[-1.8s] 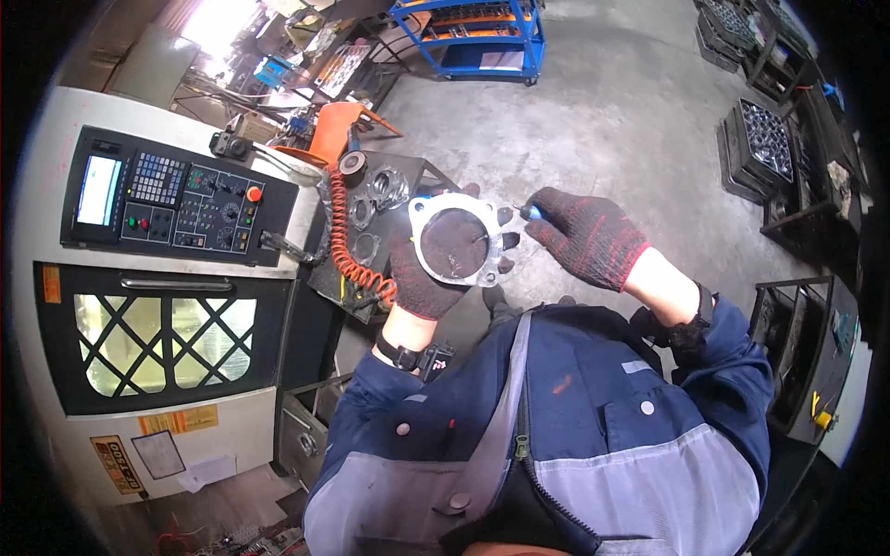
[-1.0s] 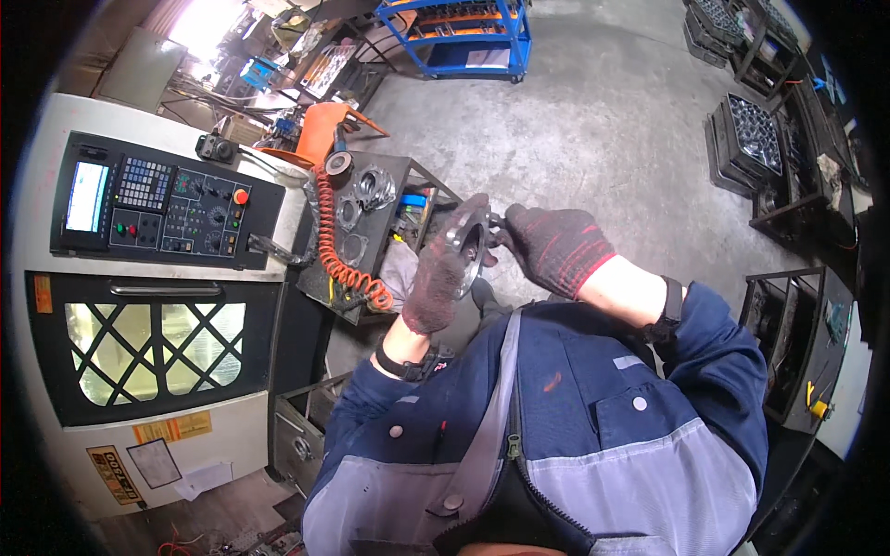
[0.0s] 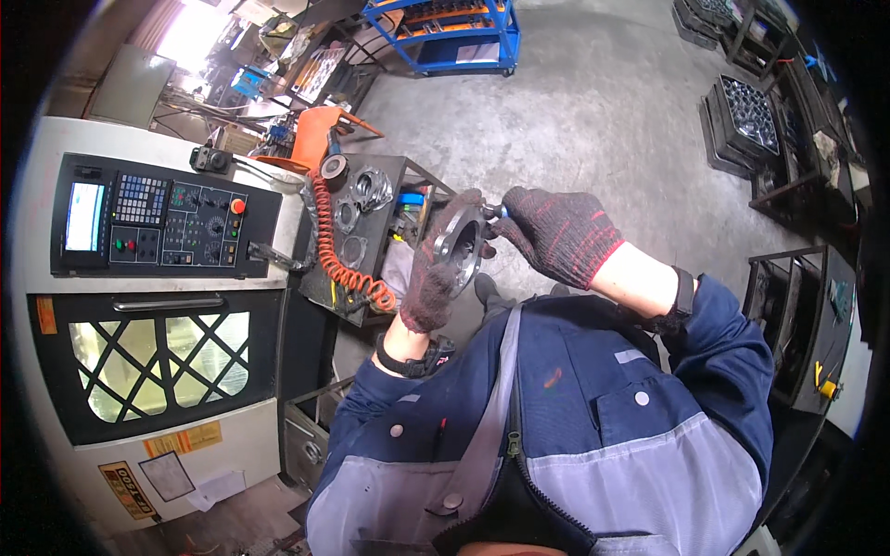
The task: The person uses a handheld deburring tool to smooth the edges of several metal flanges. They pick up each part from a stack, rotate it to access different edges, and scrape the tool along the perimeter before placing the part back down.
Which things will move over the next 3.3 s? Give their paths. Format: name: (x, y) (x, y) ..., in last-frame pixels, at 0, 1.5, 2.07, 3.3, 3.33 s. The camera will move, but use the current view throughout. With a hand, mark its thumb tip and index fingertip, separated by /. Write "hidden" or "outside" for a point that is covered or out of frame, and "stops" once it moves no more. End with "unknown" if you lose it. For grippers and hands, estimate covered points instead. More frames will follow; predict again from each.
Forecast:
silver metal ring flange: (460, 247) (441, 255) (436, 270) stops
blue-handled deburring tool: (505, 213) (487, 214) (489, 223) (508, 189) (508, 190)
left hand: (471, 241)/(471, 193) (435, 280)/(451, 204) (445, 313)/(449, 214) (369, 218)/(462, 198) (370, 218)/(463, 198)
right hand: (506, 228)/(522, 214) (483, 234)/(502, 221) (482, 237)/(504, 224) (476, 221)/(500, 205) (476, 220)/(500, 205)

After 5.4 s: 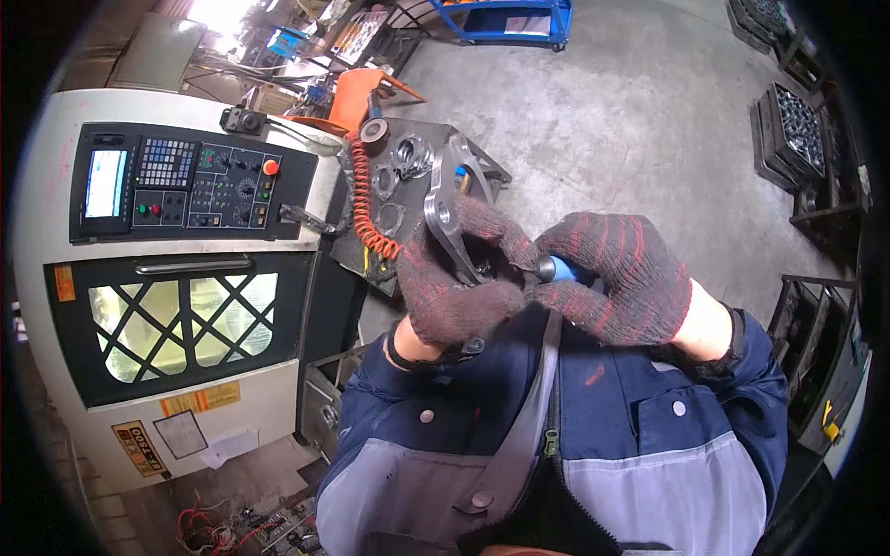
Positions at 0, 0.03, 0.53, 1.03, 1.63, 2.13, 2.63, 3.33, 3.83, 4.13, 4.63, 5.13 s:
silver metal ring flange: (460, 208) (460, 208) (411, 195) (425, 195) (449, 231) (447, 239) (424, 236) (467, 258) (472, 230) (476, 227) (486, 212) (490, 223)
blue-handled deburring tool: (560, 270) (558, 269) (559, 255) (577, 252) (539, 300) (525, 309) (539, 258) (546, 185) (543, 200) (534, 198) (524, 198) (534, 191)
left hand: (531, 272)/(497, 224) (529, 267)/(495, 223) (470, 214)/(452, 203) (403, 218)/(416, 198) (477, 278)/(456, 250) (482, 280)/(464, 267) (329, 266)/(390, 296) (358, 236)/(427, 278) (386, 218)/(449, 240) (401, 233)/(461, 247) (470, 239)/(486, 244) (485, 255)/(489, 263)
right hand: (545, 300)/(540, 256) (544, 300)/(539, 256) (550, 285)/(543, 242) (560, 283)/(559, 242) (532, 328)/(520, 284) (519, 342)/(504, 304) (530, 283)/(523, 248) (508, 212)/(517, 191) (540, 213)/(539, 189) (530, 217)/(537, 191) (520, 215)/(542, 204) (530, 207)/(550, 195)

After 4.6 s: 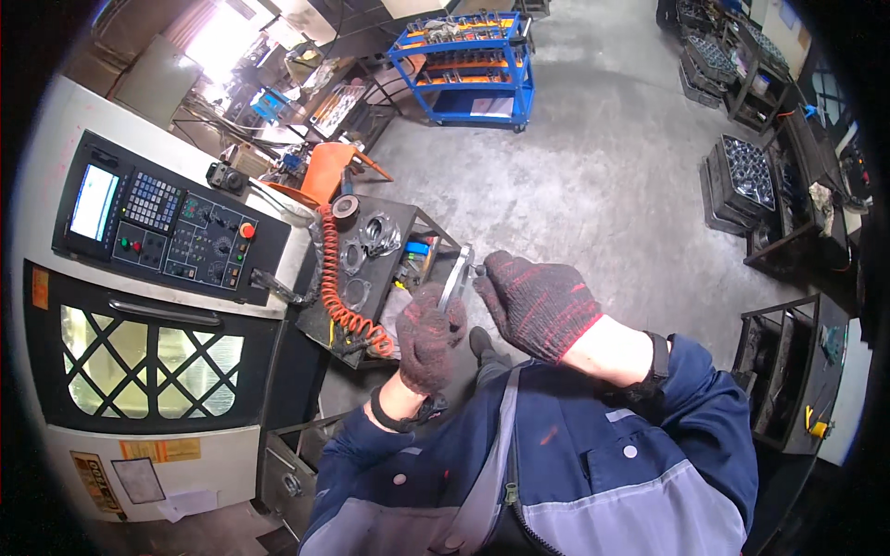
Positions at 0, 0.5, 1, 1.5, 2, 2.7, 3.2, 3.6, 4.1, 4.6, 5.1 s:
silver metal ring flange: (453, 285) (456, 295) (452, 284) (437, 284) (431, 277) (476, 286) (462, 281) (447, 290) (441, 290) (444, 285) (453, 290)
blue-handled deburring tool: (487, 272) (495, 266) (497, 256) (473, 272) (513, 280) (513, 269) (496, 266) (493, 267) (496, 254) (497, 254) (493, 272)
left hand: (441, 308)/(453, 314) (453, 323)/(456, 331) (450, 315)/(447, 317) (404, 310)/(423, 316) (358, 291)/(390, 318) (442, 331)/(459, 315) (426, 340)/(449, 291) (396, 360)/(422, 297) (394, 364)/(417, 299) (396, 351)/(418, 292) (406, 346)/(427, 296)
right hand: (484, 287)/(502, 278) (492, 279)/(509, 269) (489, 272)/(508, 269) (467, 285)/(479, 275) (509, 292)/(525, 284) (507, 280)/(528, 275) (490, 277)/(504, 277) (484, 277)/(501, 274) (486, 263)/(508, 265) (484, 269)/(496, 270) (477, 283)/(497, 283)

